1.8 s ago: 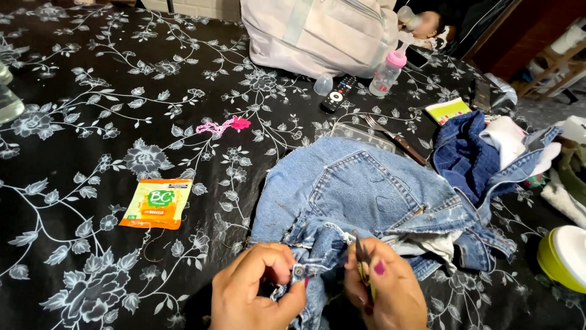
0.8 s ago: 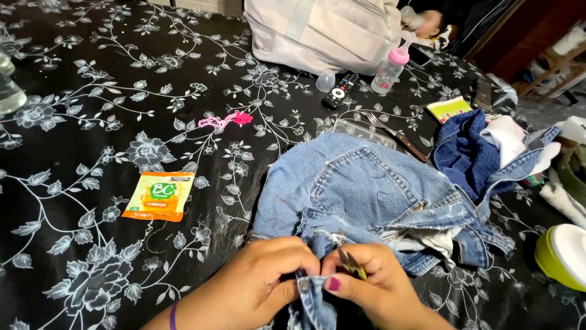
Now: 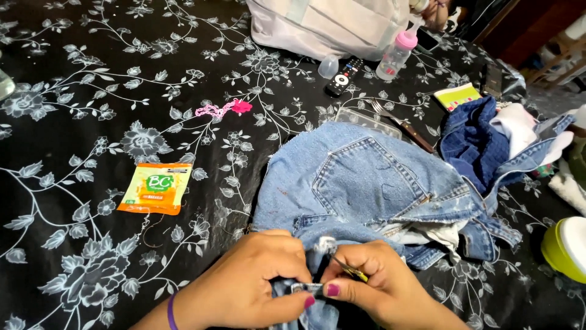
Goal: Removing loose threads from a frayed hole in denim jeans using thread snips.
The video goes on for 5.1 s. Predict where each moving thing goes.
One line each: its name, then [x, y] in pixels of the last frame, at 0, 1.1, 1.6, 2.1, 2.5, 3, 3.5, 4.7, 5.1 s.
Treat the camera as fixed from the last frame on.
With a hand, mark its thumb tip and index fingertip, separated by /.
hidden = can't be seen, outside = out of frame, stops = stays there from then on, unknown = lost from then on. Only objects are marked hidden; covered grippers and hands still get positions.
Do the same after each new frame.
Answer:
yellow thread snips: [352, 270] [352, 274] [346, 279] [356, 246] [366, 246] [342, 315] [331, 297] [348, 234] [368, 245]
left hand: [315, 297]/[308, 294] [319, 272]/[307, 274] [317, 277]/[298, 274] [318, 269]/[309, 241] [318, 267]/[314, 235] [304, 260]/[294, 262] [303, 243]/[287, 261] [309, 252]/[316, 250] [301, 242]/[309, 240]
right hand: [323, 287]/[329, 293] [324, 283]/[329, 290] [321, 286]/[328, 295] [330, 261]/[331, 263] [333, 260]/[335, 259] [328, 284]/[319, 271] [316, 284]/[322, 283] [325, 239]/[334, 249] [357, 234]/[348, 262]

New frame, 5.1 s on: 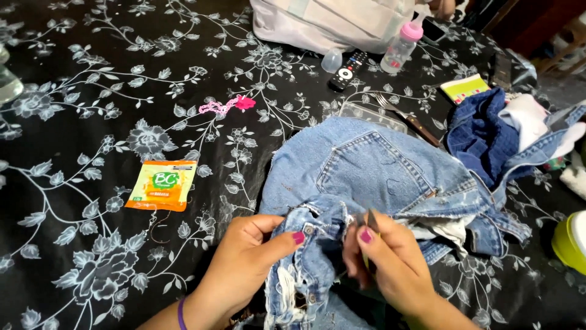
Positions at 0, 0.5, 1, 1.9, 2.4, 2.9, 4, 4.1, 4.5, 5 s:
yellow thread snips: [370, 240] [338, 251] [336, 252] [334, 254] [333, 256] [330, 256] [327, 256] [327, 254] [331, 258] [332, 259]
left hand: [303, 237]/[311, 235] [306, 238]/[309, 242] [306, 239]/[308, 247] [308, 243]/[299, 259] [305, 245]/[280, 263] [302, 247]/[296, 259] [312, 252]/[302, 261] [309, 248]/[307, 255] [307, 247]/[304, 255] [307, 248]/[300, 259]
right hand: [359, 230]/[350, 257] [330, 256]/[328, 278] [326, 257]/[337, 285] [324, 259]/[346, 291] [325, 262]/[346, 284] [325, 263]/[339, 272] [328, 250]/[346, 278] [331, 246]/[344, 279] [337, 248]/[339, 284] [336, 247]/[339, 285]

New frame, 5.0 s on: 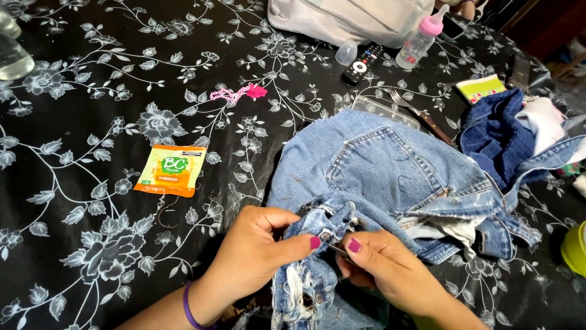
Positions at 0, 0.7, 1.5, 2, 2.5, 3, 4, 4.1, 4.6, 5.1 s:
left hand: [319, 239]/[311, 250] [317, 244]/[281, 252] [315, 244]/[292, 258] [314, 243]/[285, 255] [315, 245]/[267, 247] [318, 250]/[302, 256] [320, 252]/[294, 260] [321, 253]/[300, 262] [323, 257]/[310, 261] [318, 254]/[315, 255]

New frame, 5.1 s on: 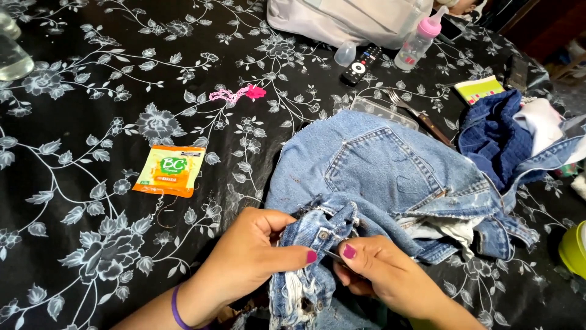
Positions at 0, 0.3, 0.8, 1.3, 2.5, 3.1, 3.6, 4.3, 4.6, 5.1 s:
left hand: [316, 254]/[314, 255] [315, 254]/[294, 263] [319, 255]/[303, 261] [318, 257]/[300, 265] [316, 258]/[298, 264] [318, 259]/[278, 263] [311, 259]/[289, 264] [318, 258]/[314, 261] [317, 252]/[308, 262] [311, 248]/[278, 261]
right hand: [344, 248]/[347, 286] [343, 247]/[347, 285] [343, 250]/[349, 287] [341, 252]/[350, 286] [341, 252]/[350, 289] [337, 254]/[356, 289] [340, 254]/[349, 291] [335, 254]/[359, 287] [338, 252]/[353, 285] [340, 254]/[348, 288]

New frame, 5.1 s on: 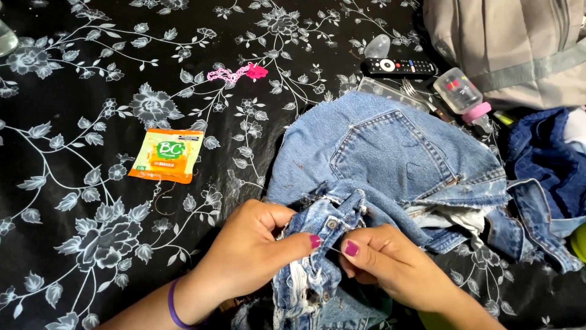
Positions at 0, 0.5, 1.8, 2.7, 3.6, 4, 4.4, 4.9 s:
left hand: [315, 239]/[281, 253] [316, 239]/[258, 240] [319, 239]/[264, 246] [320, 240]/[266, 251] [319, 236]/[275, 253] [319, 235]/[257, 244] [318, 236]/[259, 248] [322, 239]/[267, 253]

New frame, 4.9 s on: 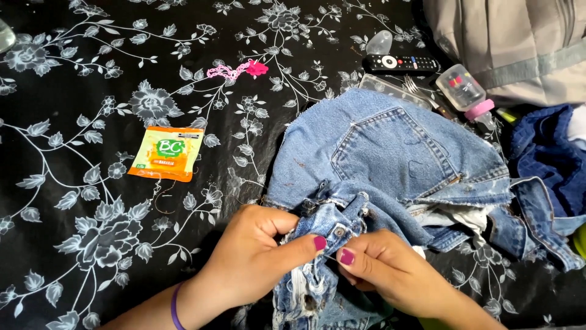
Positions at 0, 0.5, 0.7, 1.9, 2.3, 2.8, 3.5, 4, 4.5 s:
left hand: [323, 239]/[268, 252] [322, 233]/[266, 244] [324, 234]/[285, 249] [326, 234]/[289, 252] [322, 230]/[292, 247] [322, 229]/[300, 246] [328, 233]/[289, 249] [323, 227]/[307, 244] [326, 229]/[315, 242]

